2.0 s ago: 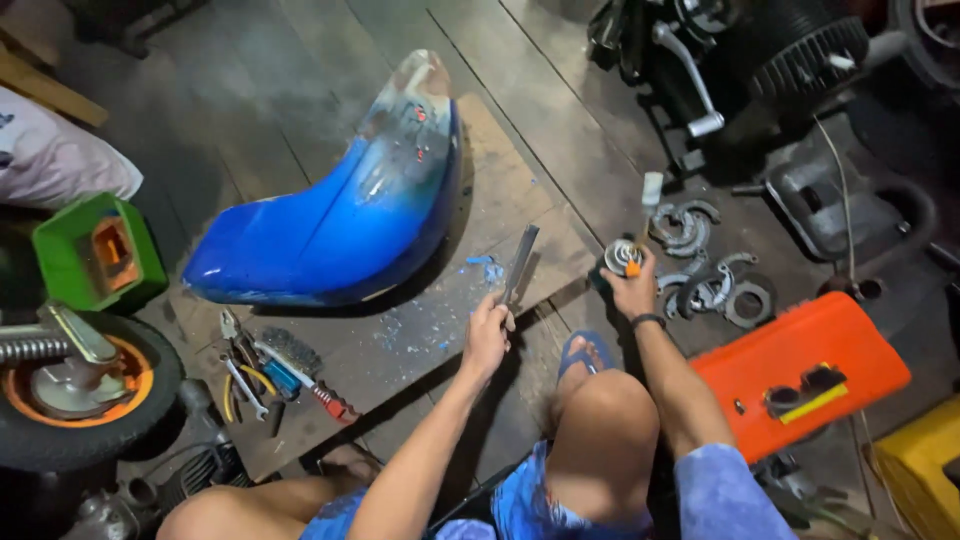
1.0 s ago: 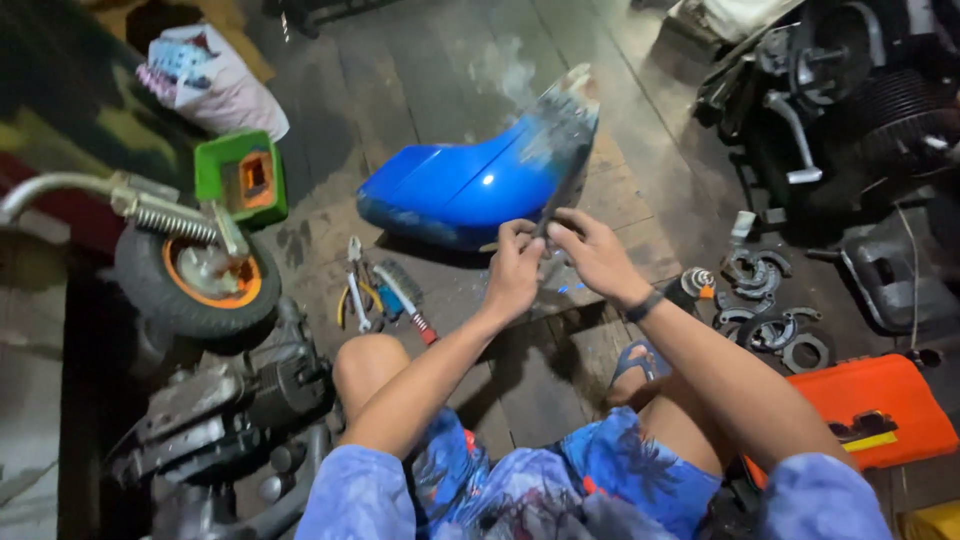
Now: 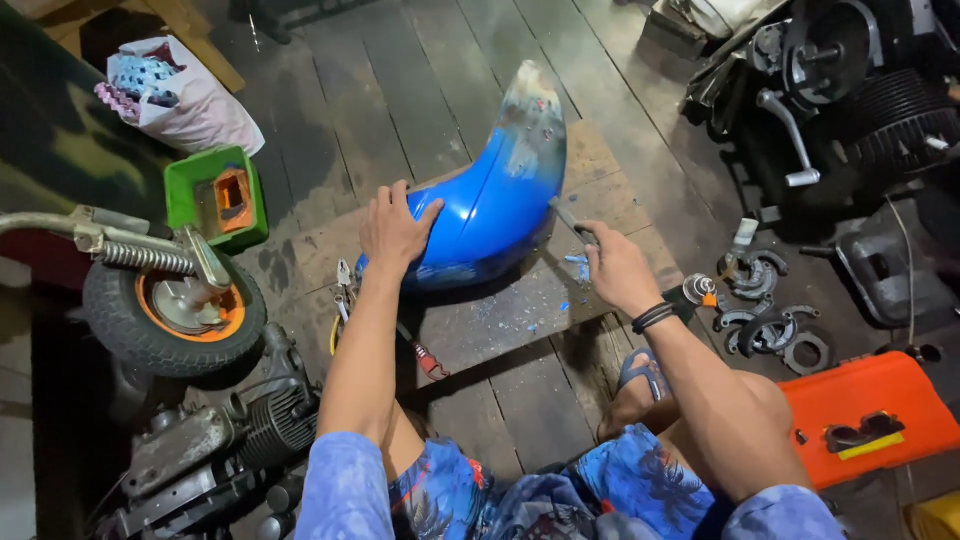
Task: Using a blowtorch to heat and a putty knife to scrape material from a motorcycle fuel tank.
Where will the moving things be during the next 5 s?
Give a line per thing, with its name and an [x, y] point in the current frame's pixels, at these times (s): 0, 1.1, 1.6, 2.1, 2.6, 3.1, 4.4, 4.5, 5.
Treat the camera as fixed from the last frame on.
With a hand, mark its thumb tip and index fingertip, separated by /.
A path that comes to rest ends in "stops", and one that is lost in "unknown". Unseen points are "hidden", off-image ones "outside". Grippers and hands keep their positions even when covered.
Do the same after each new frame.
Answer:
flat metal scraper blade (putty knife): [573, 224] [563, 192] [557, 146] [553, 220] [546, 191] [546, 140] [553, 148] [553, 134] [562, 211]
left hand: [442, 201]/[405, 188] [456, 212]/[419, 212] [457, 215]/[417, 212] [461, 210]/[422, 205] [455, 201]/[422, 219] [457, 205]/[424, 222] [468, 210]/[435, 219] [469, 210]/[436, 220] [472, 215]/[441, 212]
right hand: [588, 247]/[582, 226] [573, 221]/[566, 196] [566, 170]/[559, 152] [563, 247]/[564, 240] [551, 213]/[553, 210] [551, 156]/[552, 150] [568, 165]/[562, 160] [567, 148]/[561, 144] [572, 232]/[576, 229]

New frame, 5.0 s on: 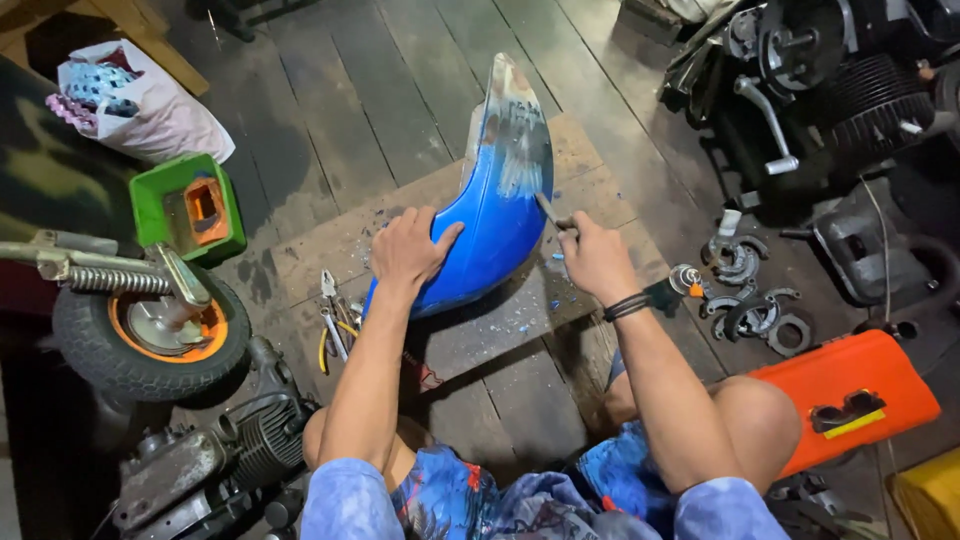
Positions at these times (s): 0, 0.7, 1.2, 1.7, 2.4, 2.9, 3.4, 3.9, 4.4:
flat metal scraper blade (putty knife): [552, 214] [548, 140] [550, 201] [542, 154] [541, 197] [529, 156] [525, 141] [524, 196] [528, 140]
right hand: [563, 236]/[567, 232] [559, 156]/[555, 151] [569, 222]/[561, 216] [559, 172]/[552, 166] [556, 215]/[550, 207] [543, 172]/[540, 164] [535, 154]/[535, 150] [529, 214]/[533, 207] [536, 158]/[543, 149]

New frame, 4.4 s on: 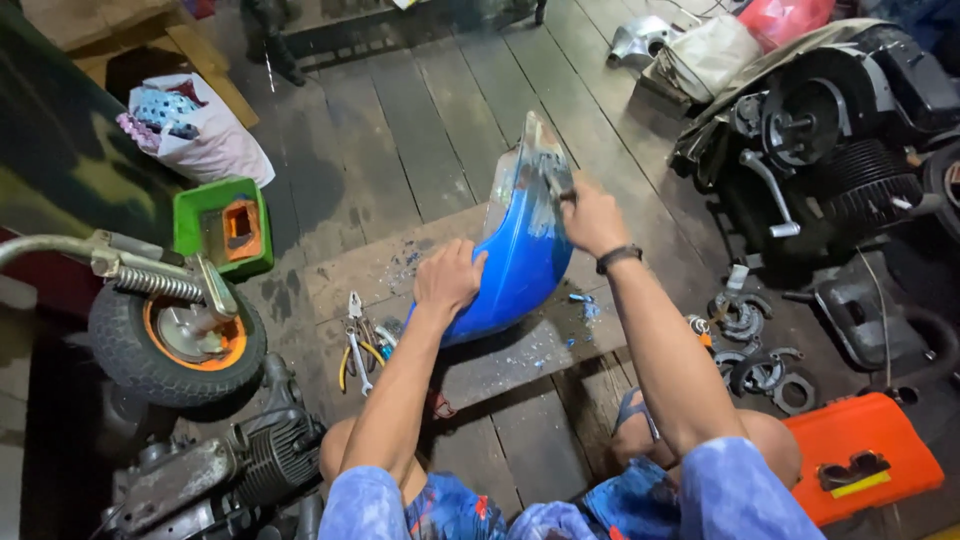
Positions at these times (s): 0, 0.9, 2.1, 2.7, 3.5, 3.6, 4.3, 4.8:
flat metal scraper blade (putty knife): [558, 187] [557, 168] [550, 230] [551, 174] [546, 221] [546, 222] [556, 181] [549, 193]
right hand: [564, 204]/[570, 197] [563, 186]/[565, 182] [551, 251]/[555, 242] [557, 192]/[558, 189] [546, 241]/[551, 234] [553, 243]/[556, 235] [560, 198]/[566, 192] [558, 211]/[559, 209]

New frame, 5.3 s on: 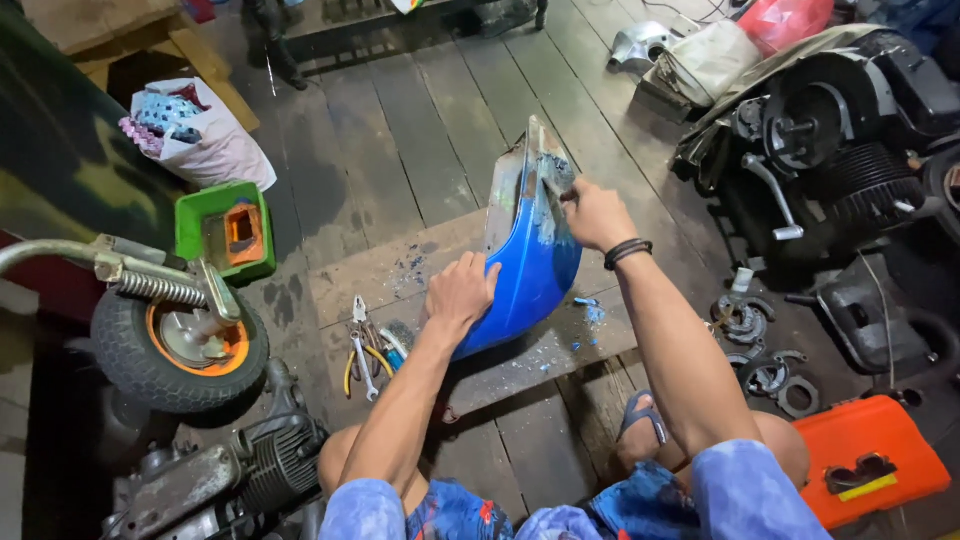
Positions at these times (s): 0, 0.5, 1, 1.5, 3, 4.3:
flat metal scraper blade (putty knife): [559, 192] [554, 210] [556, 170] [562, 255] [539, 262] [551, 215]
right hand: [567, 204]/[563, 203] [567, 220]/[562, 217] [564, 183]/[562, 179] [564, 269]/[566, 262] [550, 285]/[555, 278] [548, 233]/[555, 229]

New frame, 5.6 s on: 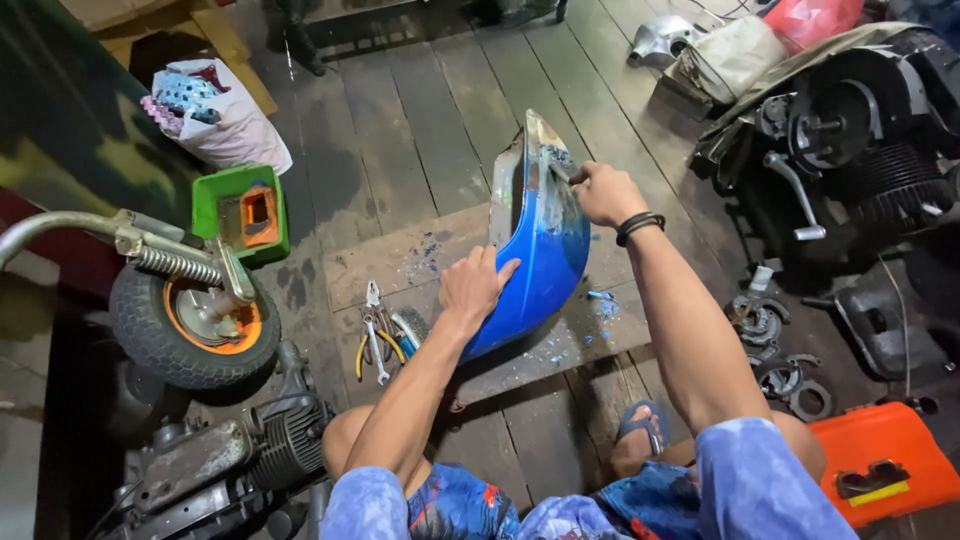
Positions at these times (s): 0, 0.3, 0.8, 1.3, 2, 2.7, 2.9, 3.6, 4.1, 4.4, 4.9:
flat metal scraper blade (putty knife): [569, 175] [568, 182] [562, 188] [565, 183] [569, 189] [573, 189] [568, 181] [579, 167] [561, 231] [562, 177] [559, 187]
right hand: [578, 185]/[574, 183] [577, 192]/[574, 188] [568, 197]/[568, 193] [577, 194]/[576, 192] [579, 198]/[577, 196] [584, 203]/[580, 201] [578, 190]/[573, 187] [582, 176]/[579, 172] [569, 252]/[572, 248] [569, 189]/[573, 185] [564, 205]/[569, 201]

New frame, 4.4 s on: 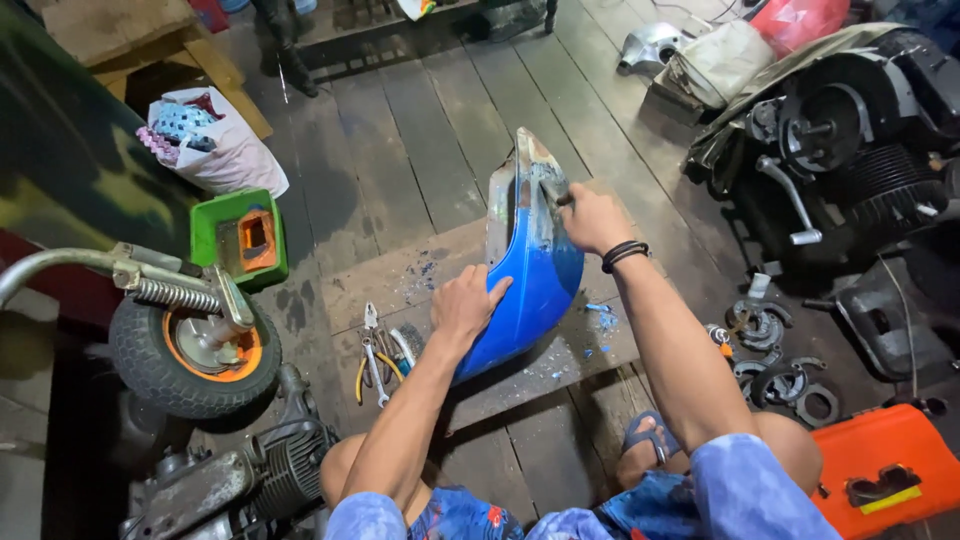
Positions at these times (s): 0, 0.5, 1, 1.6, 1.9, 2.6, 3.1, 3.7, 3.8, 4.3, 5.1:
flat metal scraper blade (putty knife): [555, 197] [552, 206] [558, 263] [570, 257] [567, 222] [555, 188] [576, 256] [564, 207] [562, 202] [570, 190] [576, 226]
left hand: [512, 280]/[481, 288] [512, 279]/[483, 287] [513, 278]/[485, 279] [507, 269]/[479, 275] [510, 275]/[481, 281] [510, 272]/[483, 281] [500, 267]/[479, 280] stops
right hand: [563, 208]/[566, 203] [558, 224]/[563, 220] [577, 289]/[574, 282] [582, 277]/[582, 273] [576, 232]/[572, 232] [568, 200]/[564, 198] [588, 275]/[598, 273] [578, 214]/[581, 214] [576, 209]/[580, 207] [577, 194]/[593, 183] [593, 240]/[594, 238]

